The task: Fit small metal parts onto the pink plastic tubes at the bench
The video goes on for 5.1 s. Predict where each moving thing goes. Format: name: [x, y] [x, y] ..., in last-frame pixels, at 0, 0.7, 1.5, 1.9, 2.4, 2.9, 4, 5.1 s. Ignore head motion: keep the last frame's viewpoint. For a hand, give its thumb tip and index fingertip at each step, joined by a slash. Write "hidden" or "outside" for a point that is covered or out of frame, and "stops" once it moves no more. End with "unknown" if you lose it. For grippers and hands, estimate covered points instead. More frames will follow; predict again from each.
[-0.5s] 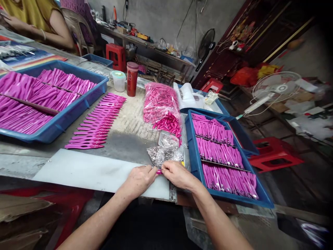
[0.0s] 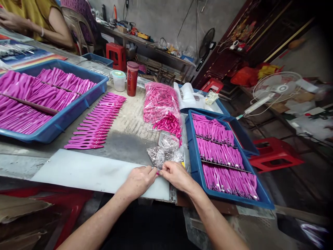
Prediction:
small metal part: hidden hidden hidden hidden hidden [167, 162] [161, 172] hidden
right hand: [162, 169]/[165, 173] [167, 156]/[167, 158] [169, 155]/[168, 158] [167, 156]/[166, 158] [169, 156]/[167, 158] [167, 162]/[168, 166] [164, 173]/[163, 179] [163, 172]/[163, 178]

